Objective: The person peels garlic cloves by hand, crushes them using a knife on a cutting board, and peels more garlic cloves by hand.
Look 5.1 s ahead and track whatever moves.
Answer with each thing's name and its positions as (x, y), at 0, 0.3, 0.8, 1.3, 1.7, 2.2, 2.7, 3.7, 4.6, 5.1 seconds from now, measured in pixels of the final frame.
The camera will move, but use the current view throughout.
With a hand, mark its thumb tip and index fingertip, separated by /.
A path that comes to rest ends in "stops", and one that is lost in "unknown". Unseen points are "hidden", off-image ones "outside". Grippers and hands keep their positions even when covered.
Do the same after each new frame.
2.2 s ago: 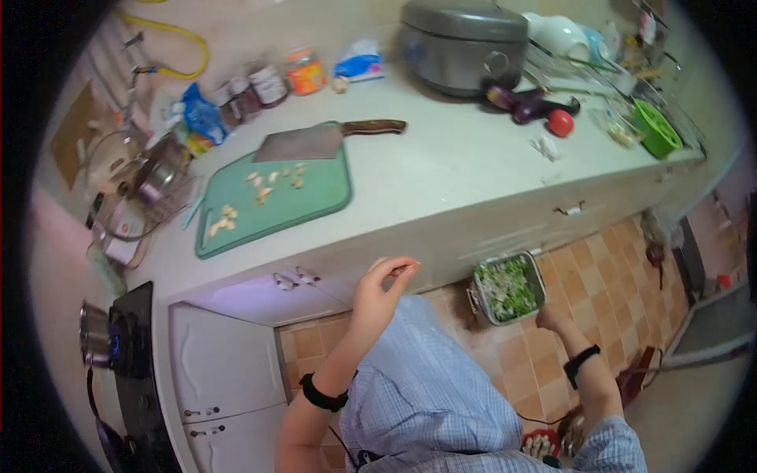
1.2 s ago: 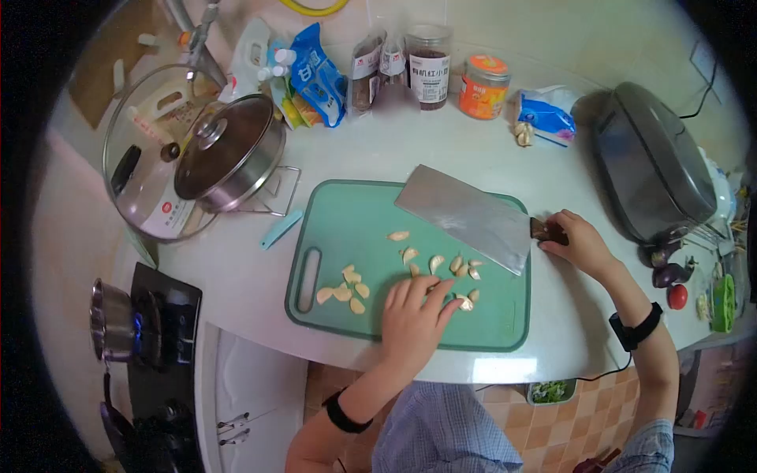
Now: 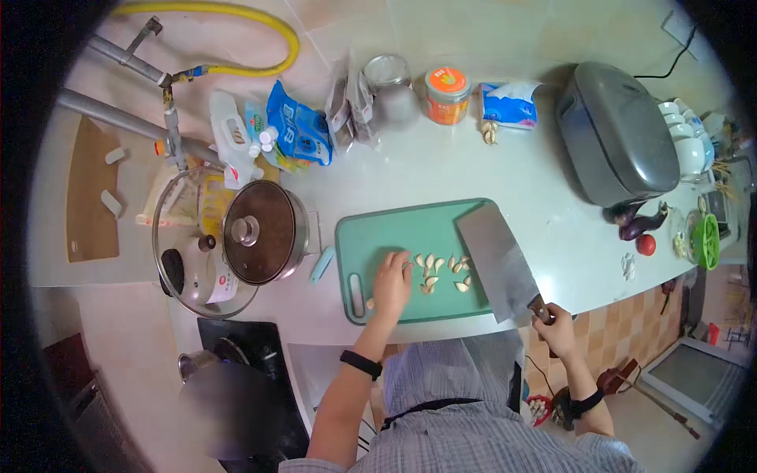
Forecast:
cleaver with wooden handle: (509, 274) (504, 281) (507, 303) (502, 333) (510, 328) (507, 313) (514, 322) (513, 294) (493, 273) (493, 273)
garlic clove: (425, 290) (425, 290) (425, 290) (425, 290) (425, 290) (425, 290) (426, 291) (439, 297) (454, 345) (465, 371)
left hand: (412, 267)/(409, 256) (418, 267)/(417, 262) (416, 277)/(414, 273) (417, 277)/(416, 272) (399, 277)/(398, 274) (333, 360)/(330, 358) (427, 297)/(418, 287) (439, 300)/(437, 297) (449, 353)/(448, 347) (459, 381)/(456, 370)
right hand: (534, 318)/(537, 317) (529, 326)/(533, 325) (522, 358)/(527, 354) (507, 389)/(514, 386) (516, 382)/(519, 381) (522, 361)/(525, 362) (526, 372)/(528, 375) (526, 340)/(531, 338) (502, 319)/(504, 302) (477, 374)/(474, 362)

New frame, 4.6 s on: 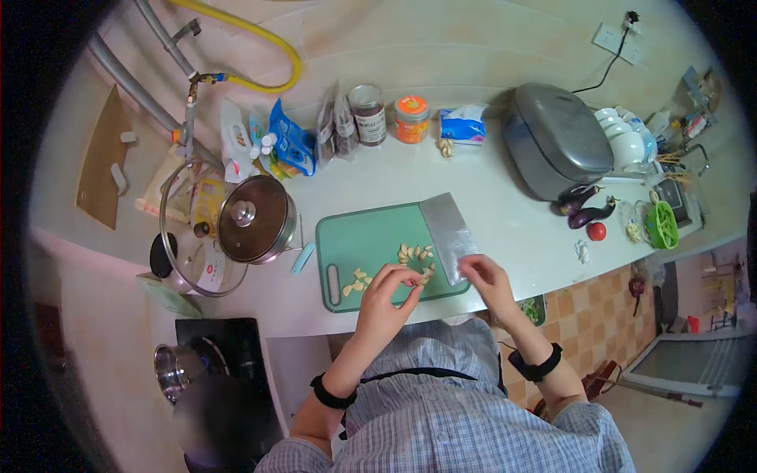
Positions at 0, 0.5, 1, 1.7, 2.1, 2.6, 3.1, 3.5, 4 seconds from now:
garlic clove: (422, 280) (434, 295) (420, 297) (411, 306) (409, 308) (412, 306) (415, 309) (417, 307) (420, 315)
left hand: (418, 288)/(417, 278) (430, 302)/(425, 288) (412, 301)/(418, 284) (403, 307)/(407, 295) (401, 312)/(402, 302) (398, 310)/(402, 300) (406, 314)/(408, 306) (409, 309)/(410, 300) (411, 312)/(414, 305)
right hand: (462, 270)/(462, 260) (444, 295)/(440, 287) (422, 308)/(426, 302) (412, 319)/(415, 313) (410, 322)/(413, 317) (419, 315)/(414, 310) (424, 314)/(417, 309) (420, 316)/(419, 306) (418, 322)/(422, 310)

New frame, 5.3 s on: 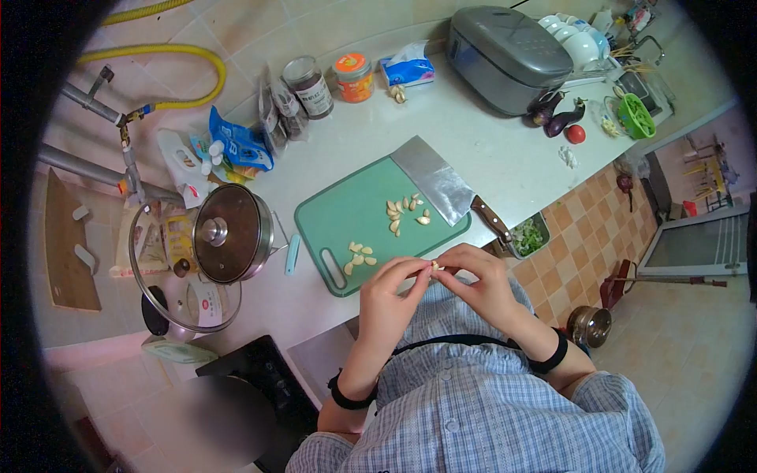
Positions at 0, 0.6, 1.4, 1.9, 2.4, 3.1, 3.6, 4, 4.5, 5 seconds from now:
garlic clove: (436, 266) (434, 259) (436, 259) (435, 265) (433, 265) (438, 260) (380, 256) (368, 242) stops
papery garlic skin: hidden hidden hidden hidden hidden (422, 267) (314, 293) (318, 283) (462, 253) hidden
left hand: (427, 271)/(424, 261) (421, 266)/(418, 260) (429, 266)/(426, 258) (427, 270)/(425, 263) (425, 270)/(425, 262) (414, 261)/(416, 257) (311, 293)/(312, 293) (315, 284)/(314, 282) (453, 246)/(453, 246) (594, 204)/(591, 212)
right hand: (439, 276)/(438, 262) (441, 268)/(434, 258) (442, 268)/(435, 257) (443, 275)/(436, 263) (441, 276)/(433, 264) (446, 257)/(429, 257) (377, 257)/(382, 257) (376, 245)/(375, 240) (465, 267)/(465, 240) (605, 224)/(605, 216)

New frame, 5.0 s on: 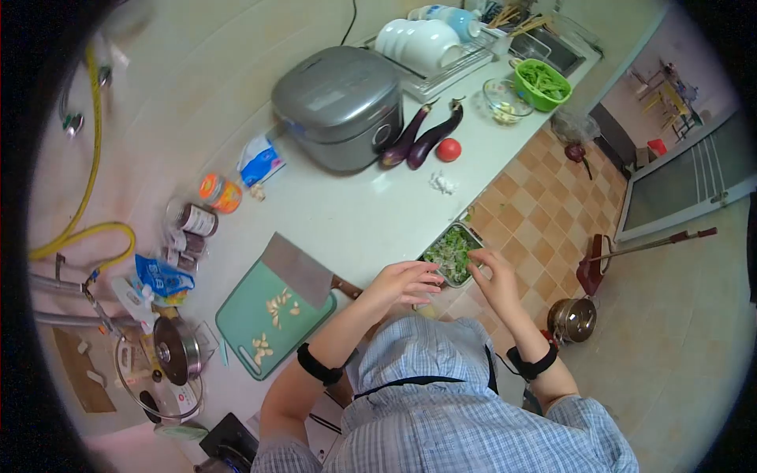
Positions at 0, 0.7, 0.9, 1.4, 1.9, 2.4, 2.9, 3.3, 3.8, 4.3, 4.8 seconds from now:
garlic clove: hidden hidden hidden hidden hidden hidden (276, 316) (271, 315) (266, 339) (282, 342) (278, 330)
left hand: (424, 265)/(436, 269) (477, 273)/(476, 264) (426, 269)/(426, 270) (280, 350)/(274, 348) (286, 322)/(281, 314) (276, 313)/(273, 301) (276, 316)/(274, 311) (275, 317)/(272, 314) (268, 343)/(259, 338) (278, 347)/(277, 339) (271, 337)/(271, 328)
right hand: (472, 268)/(471, 258) (473, 271)/(466, 255) (456, 283)/(455, 271) (377, 301)/(378, 288) (358, 305)/(359, 285) (356, 308)/(361, 289) (348, 304)/(355, 286) (338, 300)/(340, 285) (270, 339)/(271, 332) (284, 343)/(285, 340) (286, 339)/(282, 333)

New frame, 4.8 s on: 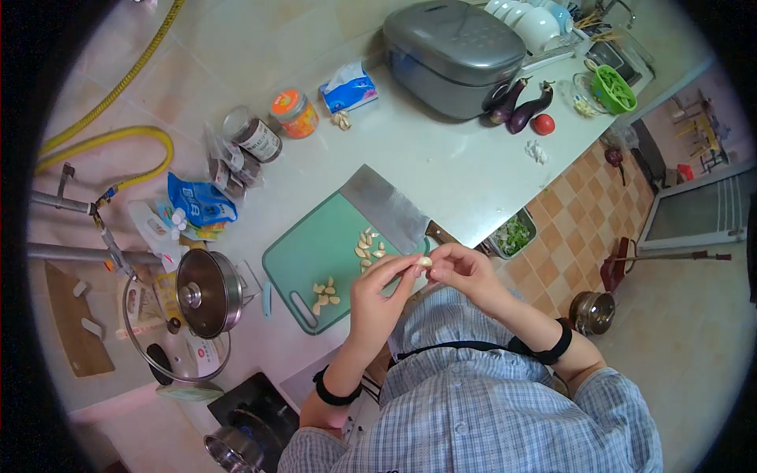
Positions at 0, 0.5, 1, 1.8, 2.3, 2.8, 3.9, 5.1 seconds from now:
garlic clove: (425, 261) (394, 284) (357, 315) (339, 350) (343, 348) (342, 353) (342, 349) (351, 343)
left hand: (417, 269)/(418, 258) (383, 293)/(383, 282) (346, 323)/(346, 312) (329, 347)/(327, 342) (335, 357)/(333, 349) (336, 361)/(329, 357) (333, 350)/(333, 343) (346, 343)/(345, 333)
right hand: (436, 272)/(424, 266) (399, 287)/(396, 281) (367, 311)/(360, 318) (343, 357)/(340, 354) (348, 355)/(346, 350) (347, 355)/(350, 347) (344, 365)/(357, 353) (354, 357)/(353, 348)

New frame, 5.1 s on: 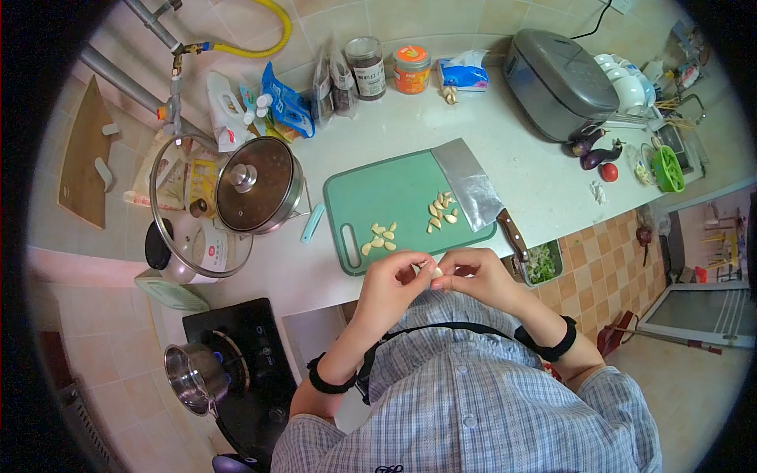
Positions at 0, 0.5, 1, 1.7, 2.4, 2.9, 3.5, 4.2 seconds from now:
garlic clove: (436, 272) (437, 266) (444, 266) (432, 261) (429, 251) (431, 250) (426, 246) (436, 249)
left hand: (433, 269)/(430, 261) (427, 262)/(426, 258) (433, 257)/(435, 251) (425, 252)/(425, 249) (424, 257)/(424, 243) (426, 259)/(429, 242) (421, 253)/(422, 238) (424, 251)/(427, 241)
right hand: (436, 286)/(435, 278) (441, 273)/(431, 279) (457, 258)/(441, 277) (437, 264)/(430, 258) (439, 253)/(434, 242) (439, 252)/(437, 248) (439, 260)/(440, 253) (445, 256)/(442, 244)

